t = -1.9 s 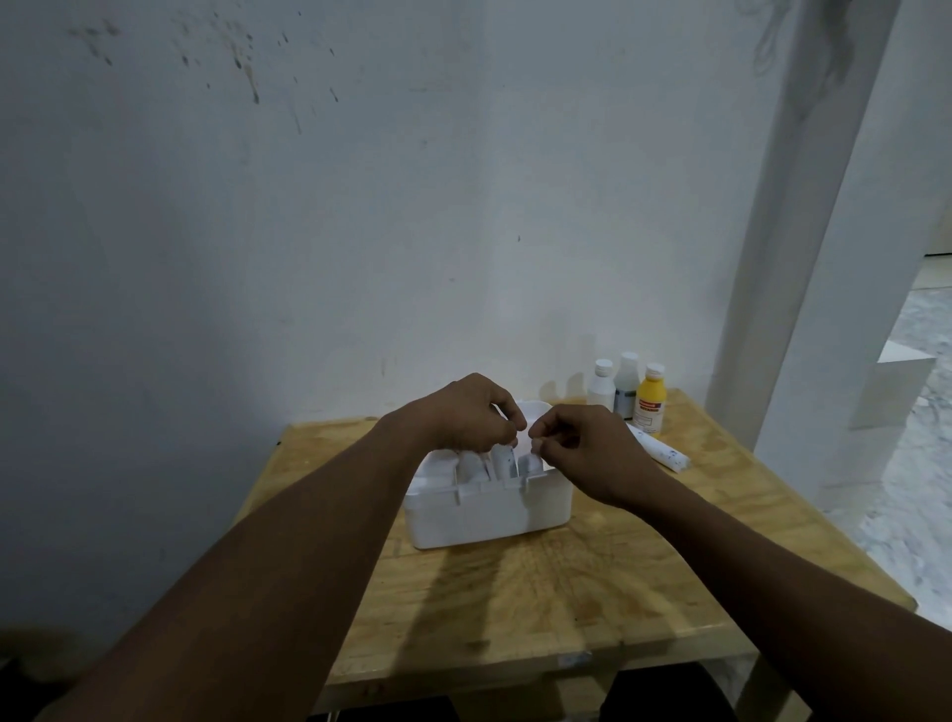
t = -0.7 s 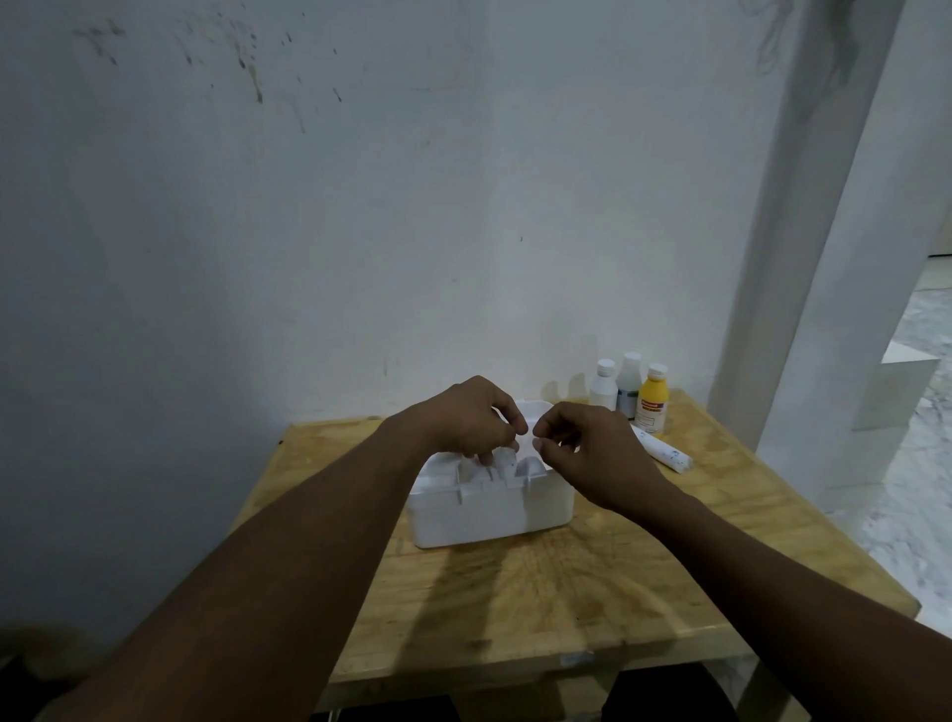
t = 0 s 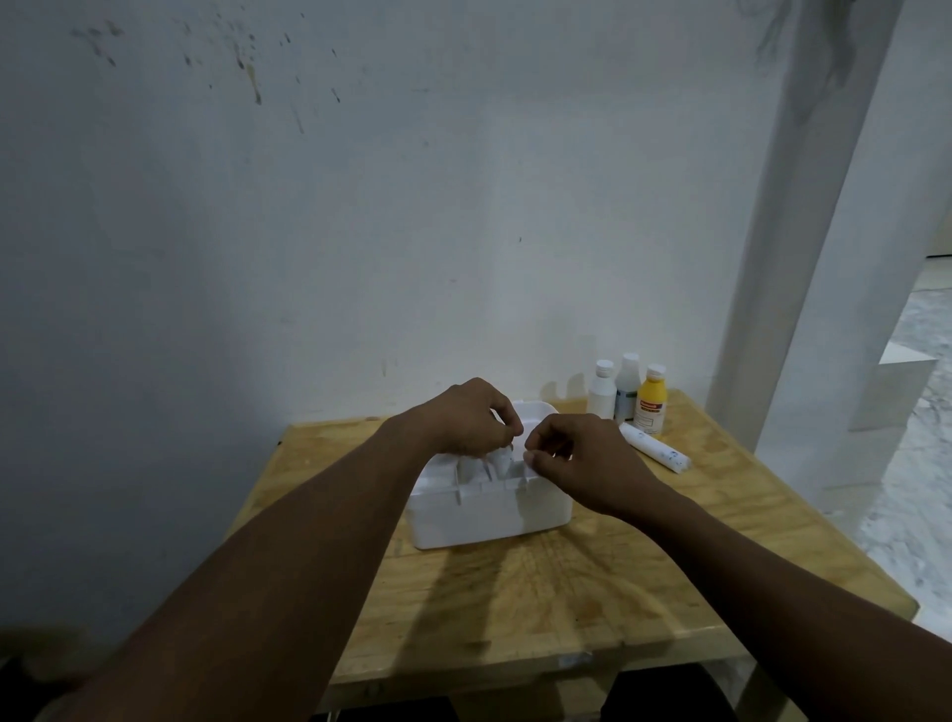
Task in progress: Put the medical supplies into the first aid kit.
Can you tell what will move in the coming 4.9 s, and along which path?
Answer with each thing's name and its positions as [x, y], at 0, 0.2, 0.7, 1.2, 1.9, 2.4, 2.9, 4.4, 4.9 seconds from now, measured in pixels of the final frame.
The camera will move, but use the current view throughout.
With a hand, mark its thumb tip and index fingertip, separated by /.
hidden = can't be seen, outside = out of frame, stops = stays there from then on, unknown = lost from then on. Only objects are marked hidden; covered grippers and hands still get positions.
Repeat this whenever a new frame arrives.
left hand: [504, 436]/[520, 436] [496, 449]/[518, 442] [505, 464]/[517, 445] [507, 435]/[517, 435] [509, 435]/[525, 437] [507, 429]/[518, 436] [508, 456]/[522, 443] [521, 417]/[532, 417] [608, 405]/[604, 375]
right hand: [530, 453]/[528, 451] [520, 460]/[525, 462] [532, 441]/[535, 453] [537, 434]/[538, 448] [538, 434]/[533, 442] [539, 434]/[534, 442] [535, 450]/[531, 455] [558, 408]/[557, 419] [639, 423]/[652, 425]

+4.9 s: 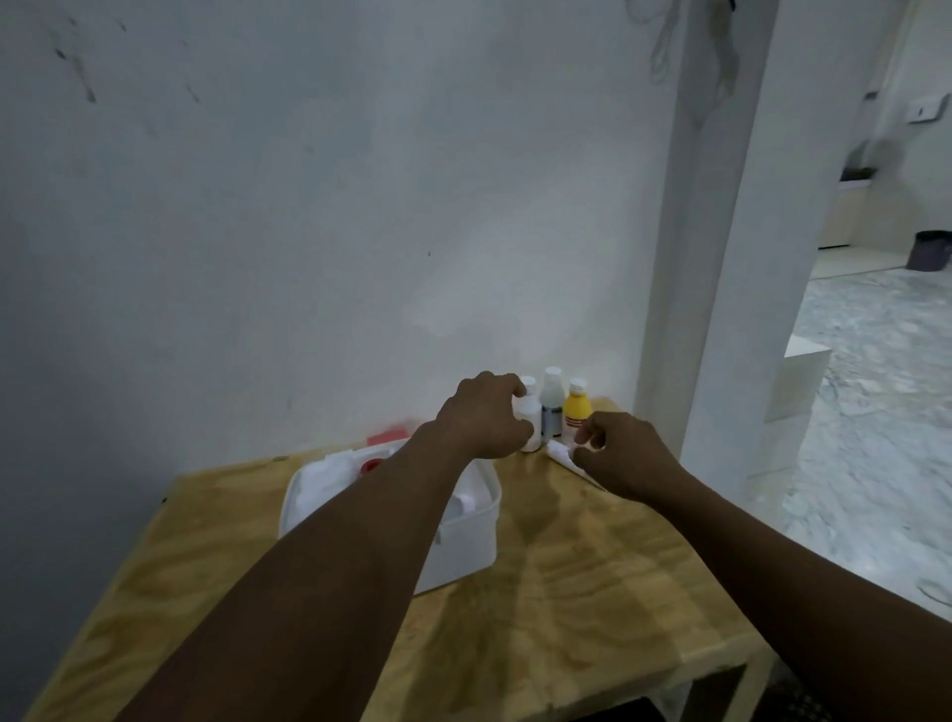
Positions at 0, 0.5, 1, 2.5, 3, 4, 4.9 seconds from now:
plain white bottle: [530, 415] [535, 411] [486, 377] [413, 474] [416, 477] hidden [424, 475]
white bottle with dark label: [552, 405] [552, 405] [552, 405] [552, 405] [552, 405] [553, 406] [439, 368]
yellow bottle with white cap: [576, 411] [576, 411] [576, 411] [576, 411] [576, 411] [576, 417] [505, 383]
long white wrapped bandage roll: [568, 459] [583, 455] [548, 386] [422, 503] [419, 495] stops
left hand: [528, 429]/[524, 395] [532, 399]/[538, 372] [481, 342]/[475, 331] [417, 446]/[428, 454] [413, 445]/[425, 453] [548, 397]/[563, 358] [440, 313]/[438, 305]
right hand: [562, 444]/[575, 444] [590, 476]/[587, 458] [557, 384]/[560, 370] [439, 481]/[428, 481] [446, 465]/[436, 465] [572, 390]/[576, 376] [505, 322]/[503, 308]

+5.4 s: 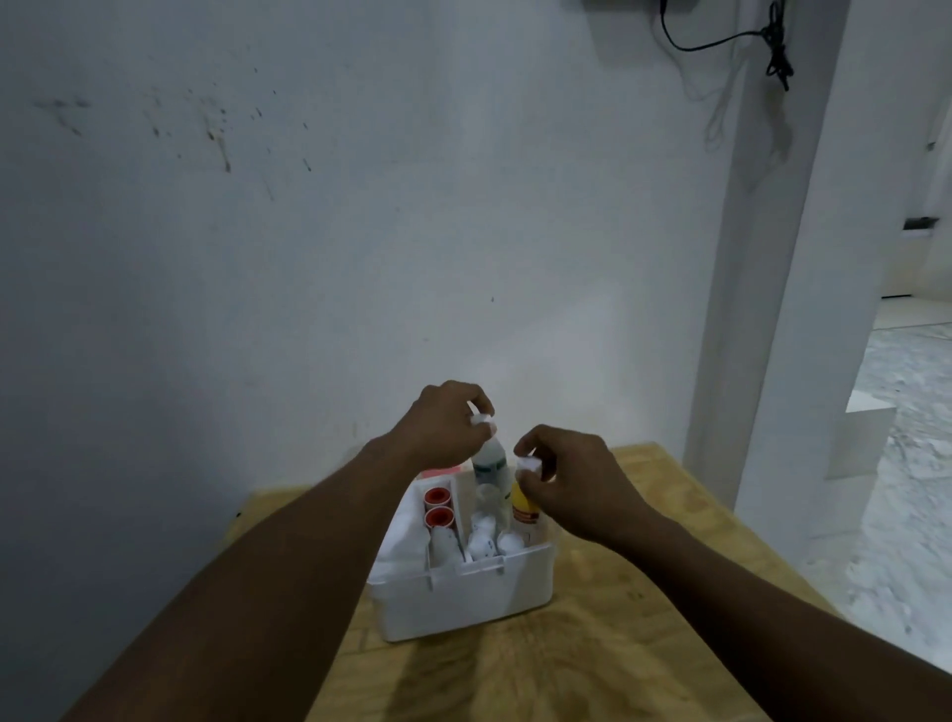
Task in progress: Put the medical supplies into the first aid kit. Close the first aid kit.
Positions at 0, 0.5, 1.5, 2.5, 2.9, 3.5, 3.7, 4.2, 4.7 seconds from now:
white bottle with dark label: [489, 457] [505, 493] [511, 494] [516, 495] [516, 495] [516, 495] [516, 495] hidden hidden
yellow bottle with white cap: [525, 499] [522, 518] [529, 529] stops
left hand: [495, 422]/[491, 414] [512, 468]/[506, 463] [521, 469]/[521, 476] [372, 470]/[361, 507] [374, 487]/[371, 499] [350, 464]/[360, 454] [339, 460]/[355, 457] [373, 466]/[384, 466] [419, 473]/[405, 464]
right hand: [520, 467]/[518, 452] [520, 497]/[518, 488] [520, 506]/[529, 502] [510, 449]/[516, 477] [510, 466]/[513, 466] [512, 435]/[507, 440] [530, 443]/[517, 443] [524, 459]/[522, 456] [469, 538]/[475, 483]

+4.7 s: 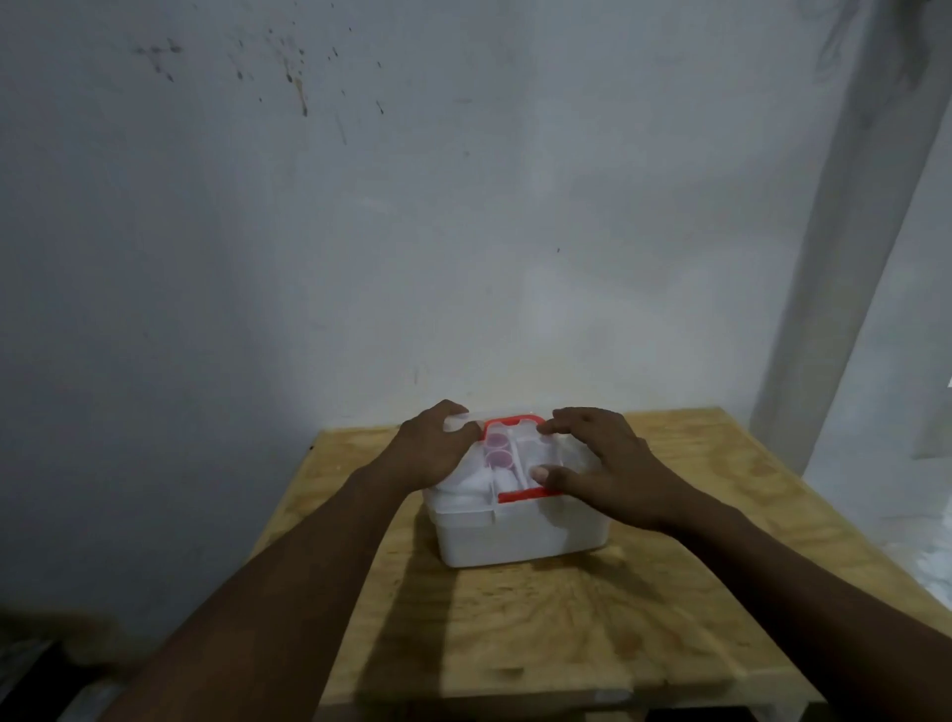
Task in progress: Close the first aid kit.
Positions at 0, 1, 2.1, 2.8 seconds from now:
white first aid kit with clear lid and red latch: [519, 499] [522, 493] [565, 462] [544, 405]
left hand: [482, 416]/[467, 408] [418, 450]/[436, 457] [543, 476]/[532, 411] [528, 427]/[512, 381]
right hand: [535, 475]/[538, 427] [579, 483]/[593, 449] [586, 470]/[615, 406] [556, 415]/[574, 369]

